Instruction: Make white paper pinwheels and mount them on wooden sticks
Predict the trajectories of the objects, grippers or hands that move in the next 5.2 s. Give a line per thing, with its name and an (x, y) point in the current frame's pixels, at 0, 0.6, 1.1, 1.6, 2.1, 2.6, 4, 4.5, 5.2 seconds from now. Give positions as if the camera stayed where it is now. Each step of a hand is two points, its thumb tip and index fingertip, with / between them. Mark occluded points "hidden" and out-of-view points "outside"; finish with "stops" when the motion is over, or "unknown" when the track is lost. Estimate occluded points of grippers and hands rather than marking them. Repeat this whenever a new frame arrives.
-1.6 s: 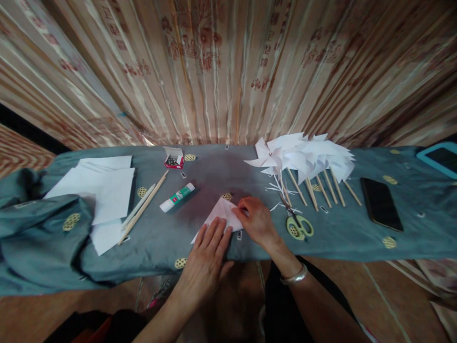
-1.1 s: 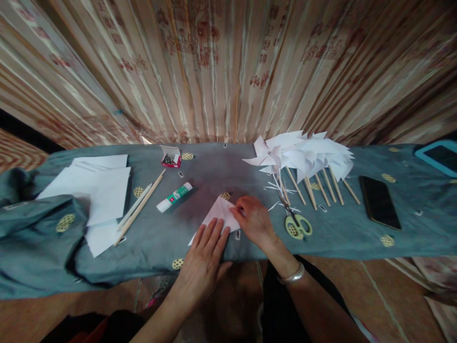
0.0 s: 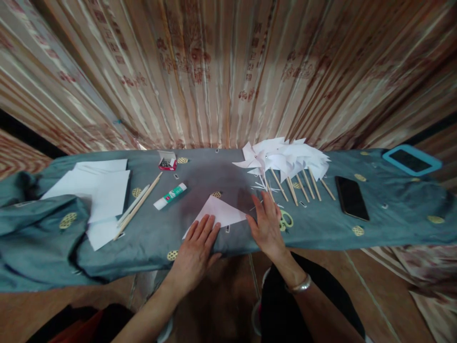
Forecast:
creased white paper square: (216, 213) (217, 214) (216, 217) (215, 218) (218, 216) (217, 222) (215, 217) (215, 224) (212, 219)
left hand: (218, 251)/(220, 225) (213, 257)/(217, 228) (187, 269)/(191, 241) (187, 260)/(185, 235) (202, 233)/(196, 207) (210, 226)/(199, 197) (203, 247)/(215, 243) (201, 250)/(213, 243) (210, 250)/(218, 243)
right hand: (251, 213)/(252, 197) (231, 235)/(218, 227) (232, 235)/(218, 227) (234, 235)/(220, 228) (239, 218)/(237, 200) (239, 229)/(229, 226) (218, 262)/(215, 243) (235, 249)/(222, 241) (226, 238)/(223, 241)

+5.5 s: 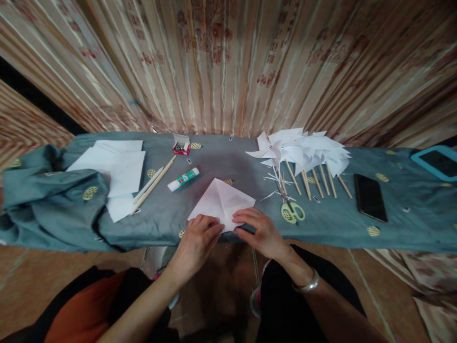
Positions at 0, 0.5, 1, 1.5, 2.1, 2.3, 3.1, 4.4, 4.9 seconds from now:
creased white paper square: (221, 204) (227, 207) (231, 207) (228, 193) (226, 187) (223, 188) (215, 188) (196, 168) (197, 168)
green-handled scissors: (288, 206) (284, 201) (286, 203) (284, 202) (277, 185) (268, 187) (262, 188) (230, 227) (229, 226)
left hand: (219, 232)/(226, 227) (223, 241)/(219, 214) (213, 211)/(197, 184) (211, 201)/(192, 175) (201, 191)/(179, 166) (200, 192)/(176, 167) (222, 205)/(216, 194) (212, 186)/(202, 174) (213, 186)/(204, 177)
right hand: (234, 228)/(231, 223) (273, 198)/(273, 188) (288, 211)/(293, 204) (286, 212)/(287, 205) (275, 195)/(274, 181) (259, 196)/(262, 182) (250, 192)/(254, 182) (226, 243)/(215, 231) (227, 241)/(216, 230)

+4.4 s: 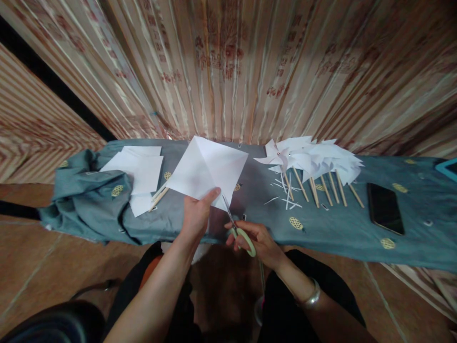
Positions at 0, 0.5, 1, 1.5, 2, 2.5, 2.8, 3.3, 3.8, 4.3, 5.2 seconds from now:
creased white paper square: (208, 171) (209, 172) (209, 172) (207, 172) (206, 172) (210, 173) (215, 174) (220, 175) (221, 174) (224, 174) (226, 175)
green-handled scissors: (236, 228) (236, 227) (236, 227) (235, 226) (234, 226) (236, 226) (239, 223) (240, 223) (241, 221) stops
left hand: (221, 188)/(213, 177) (222, 188)/(215, 180) (224, 188)/(216, 181) (223, 187)/(213, 178) (220, 187)/(212, 178) (218, 190)/(211, 182) (224, 192)/(217, 182) (227, 193)/(221, 183) (228, 193)/(221, 182) (231, 196)/(225, 185) (234, 197)/(227, 182)
right hand: (233, 240)/(223, 230) (233, 238)/(224, 229) (233, 238)/(224, 228) (230, 240)/(224, 228) (229, 239)/(224, 227) (232, 238)/(226, 226) (233, 236)/(228, 223) (236, 234)/(229, 223) (235, 232)/(230, 221) (235, 233)/(236, 216) (236, 232)/(237, 212)

